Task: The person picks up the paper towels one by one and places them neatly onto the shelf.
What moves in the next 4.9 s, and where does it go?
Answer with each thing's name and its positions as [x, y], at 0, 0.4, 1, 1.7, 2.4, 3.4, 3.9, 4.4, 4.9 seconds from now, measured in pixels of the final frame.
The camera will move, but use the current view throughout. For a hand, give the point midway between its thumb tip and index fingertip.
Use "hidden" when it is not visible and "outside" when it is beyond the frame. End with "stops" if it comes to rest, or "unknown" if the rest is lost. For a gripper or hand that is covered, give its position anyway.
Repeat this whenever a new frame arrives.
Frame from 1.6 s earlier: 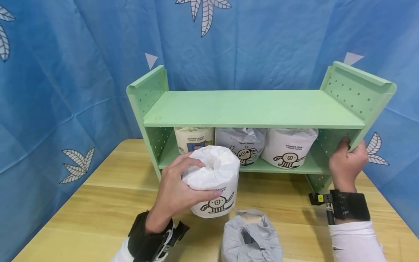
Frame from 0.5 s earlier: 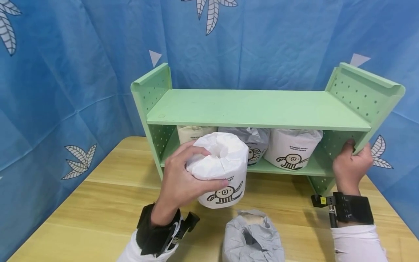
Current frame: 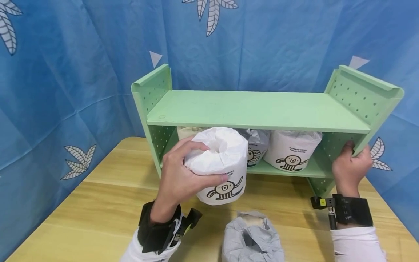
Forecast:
white wrapped toilet paper roll: [219, 166] [221, 164] [224, 164] [227, 158] [228, 152] [226, 144] [226, 136] [228, 131] [228, 126]
left hand: [213, 166] [215, 164] [217, 162] [220, 154] [221, 148] [218, 140] [219, 135] [220, 129] [219, 121]

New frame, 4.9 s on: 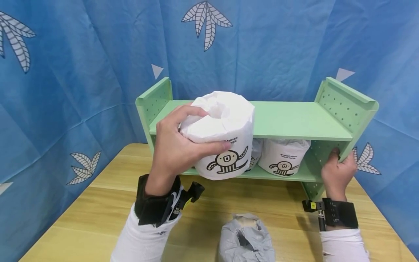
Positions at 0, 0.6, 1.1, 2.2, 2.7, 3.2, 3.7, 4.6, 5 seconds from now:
white wrapped toilet paper roll: [220, 135] [226, 126] [228, 119] [233, 105] stops
left hand: [212, 131] [218, 119] [221, 111] [226, 96] [227, 93] [227, 91] [227, 90] [225, 87] [219, 85]

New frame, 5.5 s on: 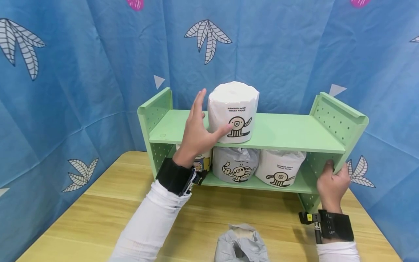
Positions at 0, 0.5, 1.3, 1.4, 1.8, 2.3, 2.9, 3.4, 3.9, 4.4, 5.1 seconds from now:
left hand: [213, 106] [194, 126] [152, 153] [147, 154] [151, 160] [151, 164] stops
right hand: [328, 159] [328, 159] [328, 157] [328, 156] [327, 157] [324, 167] [308, 167] [261, 208] [242, 237] [235, 245] [236, 248]

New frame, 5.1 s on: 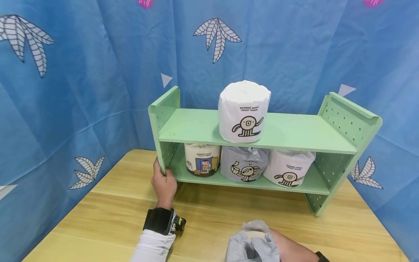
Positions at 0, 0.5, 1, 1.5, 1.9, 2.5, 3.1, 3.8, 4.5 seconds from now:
gray wrapped toilet paper roll with torn top: [253, 247] [256, 246] [258, 244] [259, 242] [259, 240] [260, 237] [261, 235] stops
right hand: [245, 248] [252, 247] [256, 244] unknown

